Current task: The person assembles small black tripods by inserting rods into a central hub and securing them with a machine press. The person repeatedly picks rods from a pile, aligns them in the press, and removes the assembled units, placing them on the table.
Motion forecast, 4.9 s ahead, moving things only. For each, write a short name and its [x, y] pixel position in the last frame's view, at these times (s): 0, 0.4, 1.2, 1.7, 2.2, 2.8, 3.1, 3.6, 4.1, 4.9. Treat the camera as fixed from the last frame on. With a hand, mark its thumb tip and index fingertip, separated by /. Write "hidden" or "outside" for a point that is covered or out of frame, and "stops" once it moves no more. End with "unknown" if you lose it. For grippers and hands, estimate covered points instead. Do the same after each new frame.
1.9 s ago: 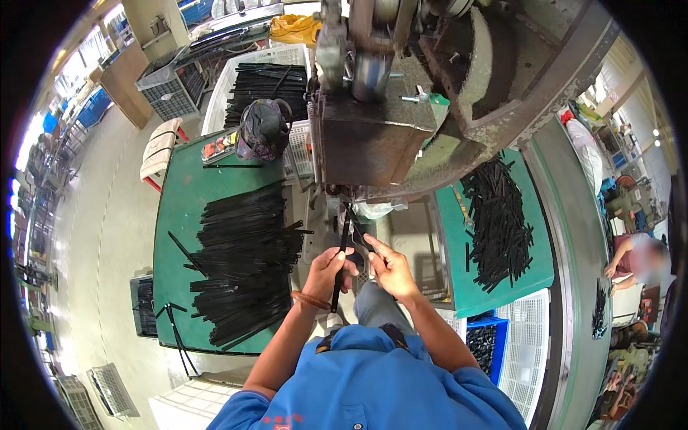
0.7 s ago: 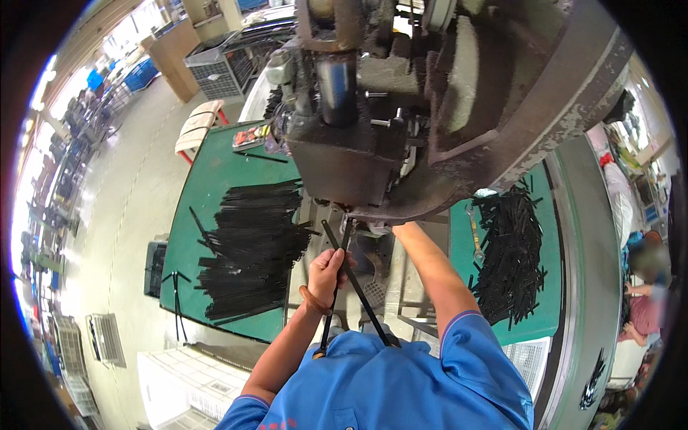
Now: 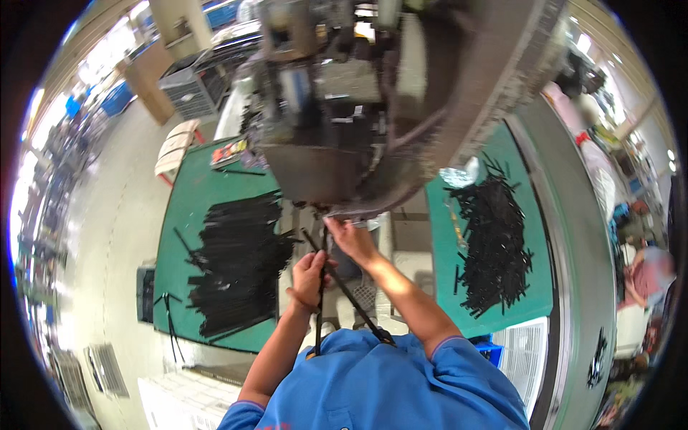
crossed black metal strip assembly: [324, 261] [318, 263] [315, 268] [318, 269] [314, 265] [319, 264] [320, 262] [323, 258] [326, 258] [264, 284]
short black metal strip: hidden hidden hidden hidden hidden [461, 239] [349, 236] [346, 238] [349, 232] [271, 239]
short black metal strip: hidden hidden hidden hidden hidden hidden hidden hidden [383, 281] [329, 240]
left hand: [322, 252]/[327, 257] [315, 252]/[318, 256] [307, 255]/[313, 258] [318, 258]/[323, 264] [313, 256]/[318, 262] [319, 256]/[326, 262] [320, 257]/[330, 261] [323, 254]/[328, 261] [328, 253]/[332, 261] [259, 278]/[269, 280]
right hand: [328, 222]/[330, 219] [324, 207]/[326, 212] [498, 275]/[500, 273] [507, 266]/[511, 264] [497, 274]/[504, 275] [456, 243]/[459, 245] [341, 236]/[344, 245] [358, 249]/[359, 260] [387, 276]/[379, 284] [327, 224]/[329, 234]

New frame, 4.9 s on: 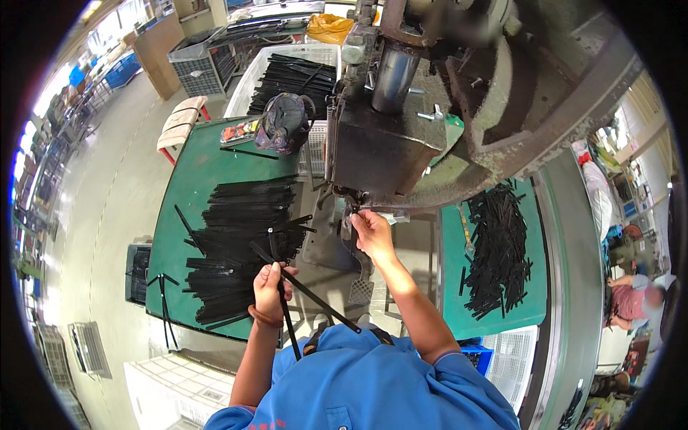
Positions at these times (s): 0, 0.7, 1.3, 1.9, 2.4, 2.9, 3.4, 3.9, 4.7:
crossed black metal strip assembly: [279, 271] [316, 283] [324, 283] [371, 251] [358, 256] [353, 257] [315, 263] [164, 314] [154, 294]
short black metal strip: [291, 224] [325, 233] [342, 238] [399, 218] [399, 223] [398, 224] [336, 220] [169, 281] hidden
short black metal strip: [354, 231] [337, 224] [337, 224] [331, 213] [331, 212] [332, 211] [294, 224] [151, 283] hidden
left hand: [275, 264]/[285, 267] [303, 279]/[311, 281] [317, 278]/[326, 280] [370, 245]/[369, 250] [364, 251]/[371, 257] [366, 250]/[371, 255] [329, 262]/[329, 259] [178, 332]/[171, 328] [174, 291]/[163, 284]
right hand: [353, 214]/[353, 225] [370, 188]/[373, 184] [354, 205]/[357, 220] [379, 289]/[373, 289] [371, 292]/[367, 293] [373, 290]/[369, 293] [334, 306]/[336, 294] [282, 257]/[277, 247] [273, 241]/[276, 240]

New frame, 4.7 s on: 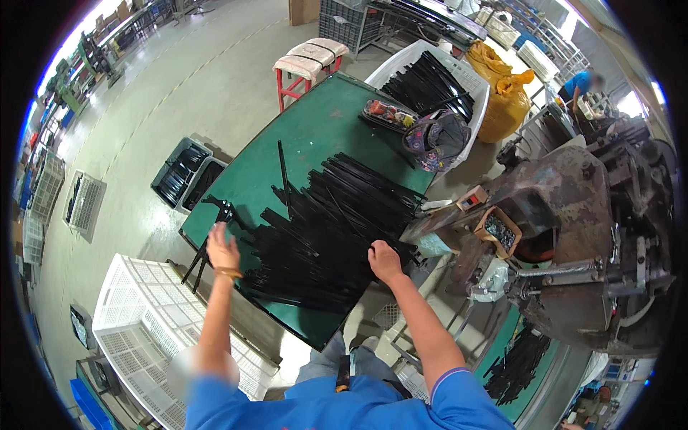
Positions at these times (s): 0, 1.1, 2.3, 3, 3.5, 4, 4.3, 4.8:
crossed black metal strip assembly: [360, 239] [432, 312] [436, 301] [469, 319] [469, 322] [466, 302] stops
left hand: [230, 236]/[223, 222] [434, 305]/[437, 304] [442, 283]/[446, 282] [479, 302]/[484, 299] [482, 300]/[484, 296] [456, 308]/[453, 301] [450, 314]/[450, 316] [457, 317]/[453, 322]
right hand: [371, 248]/[374, 248] [436, 341]/[434, 340] [482, 278]/[474, 285] [466, 333]/[465, 330] [464, 329]/[460, 330] stops

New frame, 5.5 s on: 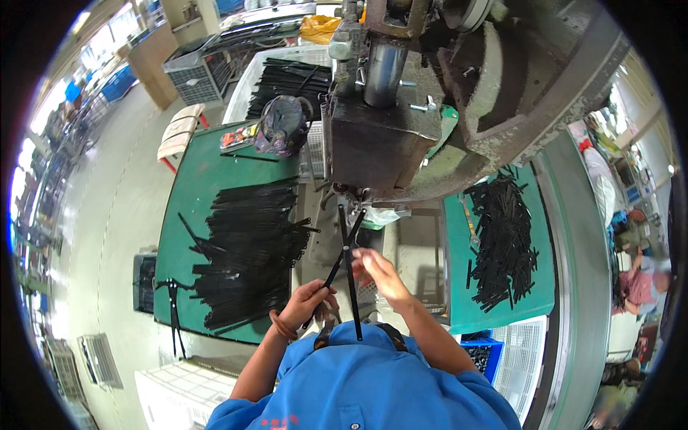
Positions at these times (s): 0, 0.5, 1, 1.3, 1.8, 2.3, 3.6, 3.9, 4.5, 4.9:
crossed black metal strip assembly: [347, 256] [286, 279] [286, 297] [256, 334] [289, 350] [286, 355] [343, 247] [347, 246] [348, 253] [345, 254]
left hand: [326, 289]/[334, 293] [294, 319]/[308, 325] [301, 327]/[315, 335] [281, 370]/[294, 375] [305, 364]/[317, 367] [300, 368]/[310, 371] [338, 241]/[346, 244] [343, 237]/[350, 241] [344, 245]/[351, 249] [341, 249]/[347, 251]
right hand: [366, 256]/[355, 256] [263, 250]/[269, 259] [258, 279]/[267, 273] [238, 315]/[254, 311] [268, 368]/[256, 362] [260, 368]/[253, 361] [378, 188]/[379, 179] [383, 189]/[385, 178] [358, 207]/[356, 217] [357, 207]/[359, 210]

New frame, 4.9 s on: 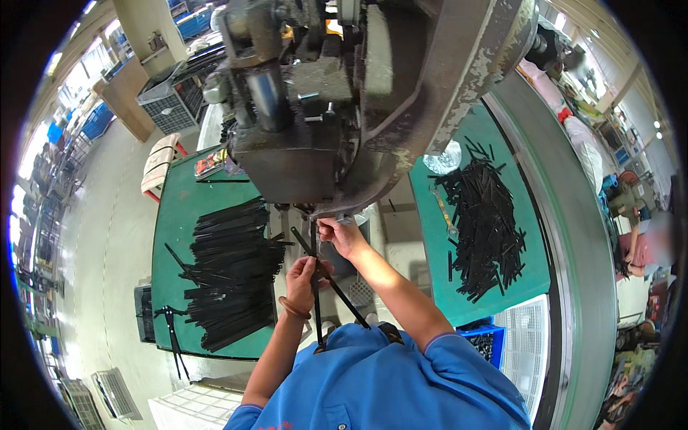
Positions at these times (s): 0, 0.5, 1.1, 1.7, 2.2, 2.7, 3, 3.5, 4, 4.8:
crossed black metal strip assembly: [315, 263] [315, 264] [309, 271] [306, 271] [311, 268] [316, 262] [319, 259] [319, 259] [310, 262] [271, 301]
short black metal strip: hidden hidden hidden hidden [462, 214] [332, 224] [334, 237] [337, 233] [333, 228] [270, 259]
short black metal strip: hidden hidden hidden hidden hidden hidden hidden [372, 276] [376, 271] [311, 243]
left hand: [311, 259]/[317, 260] [310, 260]/[316, 262] [305, 260]/[307, 259] [305, 263]/[305, 261] [311, 264]/[317, 262] [317, 259]/[325, 261] [319, 259]/[327, 261] [319, 257]/[326, 260] [313, 260]/[319, 262] [268, 298]/[276, 296]
right hand: [320, 216]/[323, 219] [311, 221]/[315, 225] [425, 218]/[427, 218] [486, 244]/[488, 250] [460, 222]/[459, 230] [330, 230]/[327, 239] [341, 235]/[335, 243] [377, 278]/[369, 286] [377, 268]/[370, 272] [332, 233]/[338, 231]

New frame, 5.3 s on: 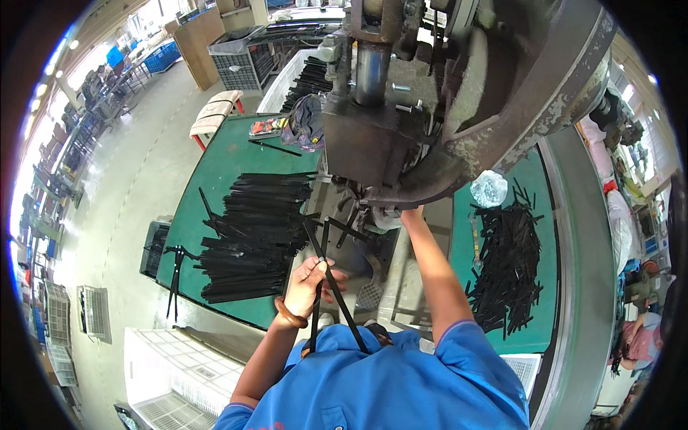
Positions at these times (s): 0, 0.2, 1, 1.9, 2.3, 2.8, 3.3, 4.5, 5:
crossed black metal strip assembly: [323, 266] [321, 264] [323, 256] [365, 248] [363, 249] [364, 249] [307, 259] [195, 308] [180, 283]
short black metal strip: [348, 230] [344, 230] [352, 229] [393, 225] [392, 227] [394, 225] [310, 230] [167, 300] hidden
short black metal strip: [346, 228] [346, 228] [346, 228] [346, 228] [345, 228] [344, 226] hidden [182, 288] hidden
left hand: [324, 263]/[331, 264] [322, 264]/[329, 265] [324, 257]/[333, 260] [369, 247]/[375, 251] [364, 248]/[372, 251] [368, 245]/[374, 250] [311, 257]/[317, 248] [198, 309]/[201, 297] [186, 282]/[180, 274]
right hand: [390, 191]/[395, 183] [365, 209]/[365, 206] [369, 203]/[369, 206] [377, 281]/[368, 282] [367, 284]/[365, 291] [369, 283]/[367, 292] [311, 304]/[313, 292] [321, 308]/[321, 306] [283, 283]/[280, 278]

